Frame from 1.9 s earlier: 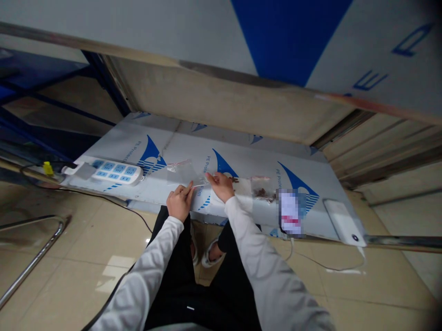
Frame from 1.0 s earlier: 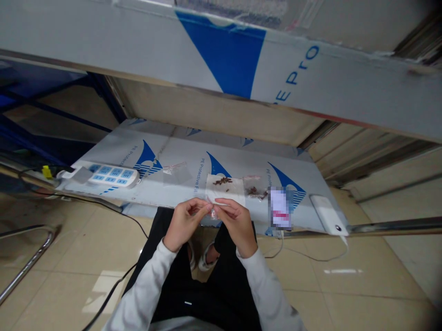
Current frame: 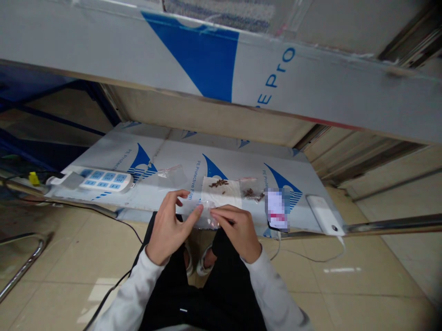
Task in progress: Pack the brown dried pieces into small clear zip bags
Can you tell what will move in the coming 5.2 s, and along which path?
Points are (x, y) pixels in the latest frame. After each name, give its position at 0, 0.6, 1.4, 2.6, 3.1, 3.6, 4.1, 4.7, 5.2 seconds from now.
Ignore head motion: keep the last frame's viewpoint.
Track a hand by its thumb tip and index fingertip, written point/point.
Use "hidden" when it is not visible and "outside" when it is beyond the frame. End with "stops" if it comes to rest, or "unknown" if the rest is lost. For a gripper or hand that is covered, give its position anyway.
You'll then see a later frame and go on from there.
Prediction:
small clear zip bag: (206, 214) (204, 226) (212, 235) (206, 209) (197, 207) (197, 206) (213, 198) (204, 191) (196, 193)
left hand: (199, 208)/(194, 202) (203, 215)/(195, 228) (221, 246)/(220, 214) (218, 211)/(211, 206) (210, 207)/(203, 204) (209, 205)/(203, 201) (222, 197)/(218, 192) (217, 188)/(211, 187) (205, 178)/(205, 182)
right hand: (214, 215)/(206, 212) (218, 219)/(210, 218) (210, 227)/(204, 228) (218, 196)/(214, 195) (227, 183)/(223, 182) (227, 181)/(223, 181) (213, 192)/(210, 191) (226, 182)/(222, 178) (223, 180)/(220, 177)

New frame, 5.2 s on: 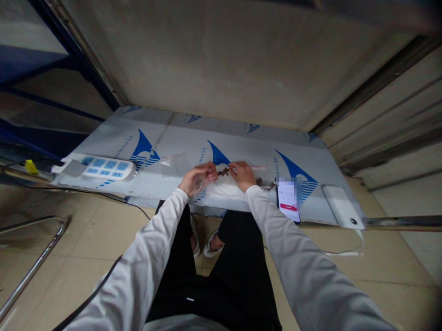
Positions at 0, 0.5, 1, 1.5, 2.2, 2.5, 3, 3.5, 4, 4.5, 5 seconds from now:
small clear zip bag: (201, 183) (209, 186) (209, 187) (222, 183) (212, 172) (214, 172) (221, 179) (218, 182) (217, 183) (213, 185) (220, 189)
pinch of brown dried pieces: hidden (206, 183) (206, 183) (219, 191) (207, 178) (209, 176) (215, 178) (216, 189) (218, 187) (213, 191) (220, 196)
left hand: (211, 167)/(211, 172) (221, 172)/(226, 169) (209, 153)/(222, 168) (220, 162)/(222, 162) (206, 163)/(208, 161) (208, 164)/(210, 162) (218, 167)/(221, 165) (216, 166)/(216, 166) (217, 170)/(215, 170) (219, 172)/(217, 173) (221, 175)/(223, 177)
right hand: (231, 168)/(228, 166) (217, 170)/(212, 169) (216, 172)/(215, 173) (235, 169)/(233, 171) (227, 174)/(226, 174) (233, 159)/(230, 158) (225, 165)/(223, 166) (223, 167)/(225, 161) (223, 170)/(226, 161) (224, 173)/(225, 174) (225, 174)/(225, 176)

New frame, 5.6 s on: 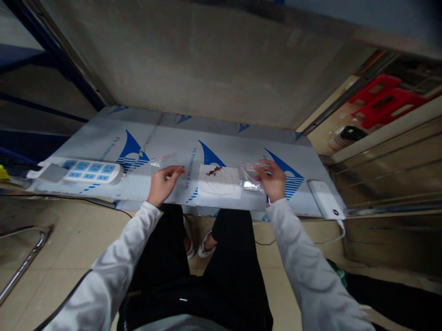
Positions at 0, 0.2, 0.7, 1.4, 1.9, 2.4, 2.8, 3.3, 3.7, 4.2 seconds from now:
small clear zip bag: hidden hidden (168, 165) (160, 166) (188, 165) (199, 170) (205, 176) (204, 175) (206, 180) (200, 174)
left hand: (182, 169)/(184, 171) (165, 170)/(154, 163) (165, 165)/(152, 163) (156, 158)/(153, 162) (189, 159)/(188, 161) (197, 164)/(196, 163) (206, 169)/(204, 174) (198, 166)/(199, 170) (202, 173)/(201, 178) (210, 175)/(203, 166)
right hand: (255, 166)/(257, 163) (258, 163)/(260, 162) (255, 168)/(258, 161) (252, 176)/(249, 169) (204, 155)/(205, 152) (204, 170)/(205, 163) (214, 167)/(208, 169) (207, 175)/(205, 168) (213, 176)/(216, 178) (208, 167)/(209, 167)

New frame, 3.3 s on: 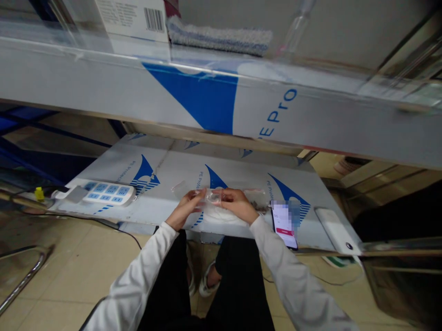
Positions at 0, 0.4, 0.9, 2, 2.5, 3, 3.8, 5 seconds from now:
small clear zip bag: (211, 200) (212, 205) (207, 199) (201, 205) (208, 207) (195, 205) (204, 203) (192, 204)
left hand: (206, 192)/(206, 195) (209, 199)/(207, 204) (216, 201)/(210, 192) (210, 206)/(206, 196) (219, 210)/(215, 202) (204, 206)/(200, 202) (210, 207)/(207, 200) (202, 205)/(197, 199)
right hand: (214, 202)/(212, 194) (219, 203)/(221, 204) (214, 193)/(215, 193) (223, 200)/(217, 198) (211, 206)/(206, 202) (225, 196)/(221, 194) (214, 195)/(211, 192) (222, 197)/(218, 196)

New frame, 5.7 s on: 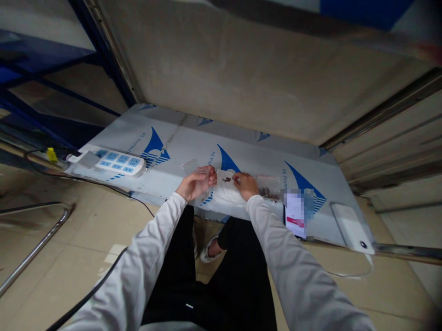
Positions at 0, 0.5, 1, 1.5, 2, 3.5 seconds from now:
small clear zip bag: (203, 185) (201, 185) (200, 184) (208, 189) (220, 187) (239, 194)
pinch of brown dried pieces: hidden hidden hidden hidden (215, 198) (239, 199)
left hand: (208, 177)/(212, 174) (199, 168)/(209, 175) (198, 168)/(207, 174) (210, 176)/(216, 182) (220, 170)/(221, 174) (238, 186)/(236, 189)
right hand: (236, 181)/(233, 179) (238, 180)/(234, 178) (237, 181)/(234, 179) (215, 177)/(214, 180) (229, 179)/(233, 178) (243, 186)/(242, 189)

